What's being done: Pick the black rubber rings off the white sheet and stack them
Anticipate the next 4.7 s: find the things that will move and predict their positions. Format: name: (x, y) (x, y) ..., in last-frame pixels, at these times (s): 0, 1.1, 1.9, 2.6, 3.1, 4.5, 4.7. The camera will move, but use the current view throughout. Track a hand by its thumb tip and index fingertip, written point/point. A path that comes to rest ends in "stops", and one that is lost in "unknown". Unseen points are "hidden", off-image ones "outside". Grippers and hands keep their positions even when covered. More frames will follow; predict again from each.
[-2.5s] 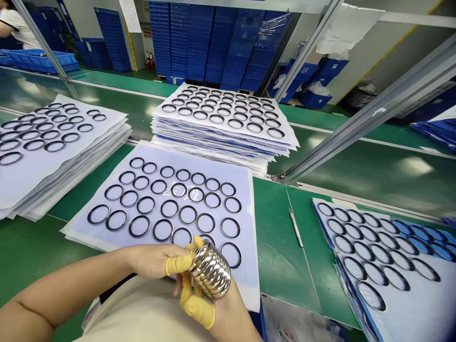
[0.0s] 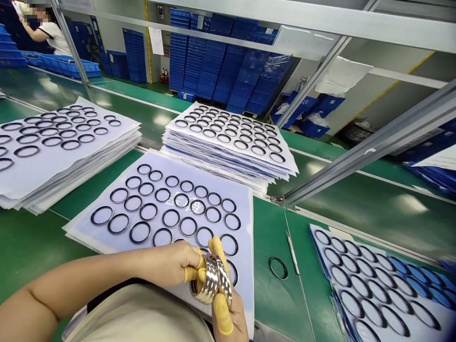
stack of shiny metal rings: (212, 278) (213, 279) (218, 289) (213, 288) (205, 279) (219, 293) (218, 294)
left hand: (210, 276)/(198, 292) (189, 268)/(179, 274) (199, 292)/(200, 320) (213, 287)/(202, 294) (203, 271)/(203, 282) (199, 293)/(207, 331) (217, 281)/(212, 320)
right hand: (220, 293)/(205, 254) (201, 305)/(189, 291) outside/(202, 256) (204, 338)/(210, 258) (196, 319)/(178, 284) outside/(199, 272) outside/(206, 266)

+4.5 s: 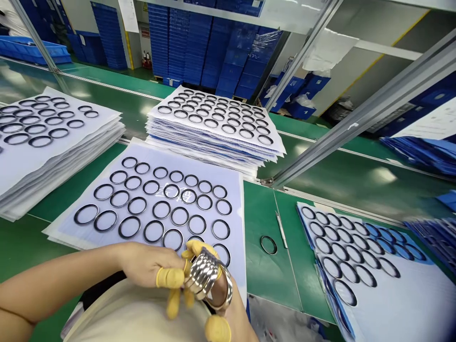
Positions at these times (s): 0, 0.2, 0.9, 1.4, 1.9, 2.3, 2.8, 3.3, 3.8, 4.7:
stack of shiny metal rings: (207, 277) (207, 279) (204, 269) (206, 272) (201, 273) (212, 267) (207, 276) (200, 263) (199, 264) (201, 259)
left hand: (184, 282)/(197, 315) (204, 267)/(202, 304) (199, 261)/(198, 274) (182, 267)/(178, 275) (165, 298)/(185, 298) (191, 293)/(203, 306) (205, 276)/(200, 286) (193, 256)/(199, 271) (197, 259)/(198, 274) (180, 293)/(192, 304)
right hand: outside/(188, 260) outside/(196, 253) (194, 304)/(185, 267) (196, 323)/(180, 275) (185, 329)/(173, 252) (204, 324)/(192, 236) (200, 322)/(202, 235) (192, 291)/(180, 282) (191, 320)/(177, 271) (201, 317)/(179, 265)

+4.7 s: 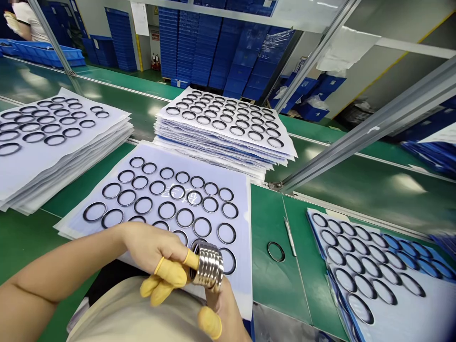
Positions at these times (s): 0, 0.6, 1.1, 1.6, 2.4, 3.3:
stack of shiny metal rings: (207, 264) (222, 277) (219, 287) (211, 266) (219, 274) (212, 278)
left hand: (185, 298)/(197, 310) (197, 276)/(208, 307) (217, 282)/(213, 287) (198, 255)/(204, 268) (189, 291)/(206, 316) (202, 264)/(199, 280)
right hand: (207, 325)/(184, 268) (216, 330)/(205, 249) (198, 339)/(207, 245) (201, 317)/(193, 277) outside/(201, 247) (201, 311)/(197, 241)

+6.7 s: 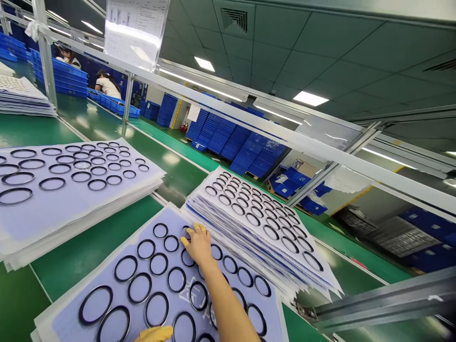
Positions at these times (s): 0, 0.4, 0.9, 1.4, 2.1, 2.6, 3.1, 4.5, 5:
small bunch of shiny rings: hidden hidden (260, 320) outside outside outside outside outside outside
black and silver ring: (218, 264) (218, 264) (218, 264) (221, 280) (217, 306) outside outside hidden hidden
right hand: (184, 236)/(188, 229) (240, 280)/(238, 272) (254, 319)/(259, 326) outside outside outside unknown

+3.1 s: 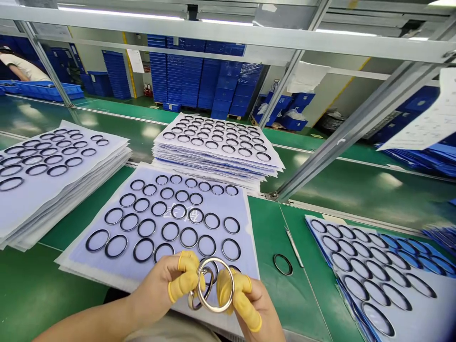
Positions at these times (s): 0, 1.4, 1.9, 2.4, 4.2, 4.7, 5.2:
small bunch of shiny rings: (214, 284) (220, 280) (236, 268) (248, 260) (251, 274) (250, 268) (249, 262)
black and silver ring: (196, 199) (196, 199) (196, 201) (215, 226) hidden hidden hidden
black and silver ring: (182, 196) (182, 196) hidden hidden hidden hidden (211, 256)
left hand: (198, 274)/(195, 300) (200, 269)/(203, 259) (200, 204)/(201, 202) (211, 212)/(211, 211) unknown
right hand: (235, 290)/(226, 312) (240, 298)/(221, 296) unknown

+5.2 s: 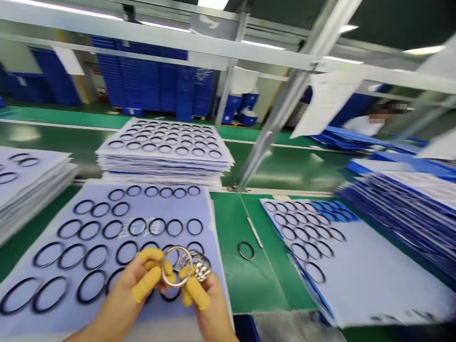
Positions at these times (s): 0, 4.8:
small bunch of shiny rings: (197, 267) (176, 277)
black and silver ring: (120, 209) (160, 264)
left hand: (156, 268)/(159, 261) (136, 250)/(140, 244)
right hand: (188, 277)/(182, 280) (174, 292)/(175, 281)

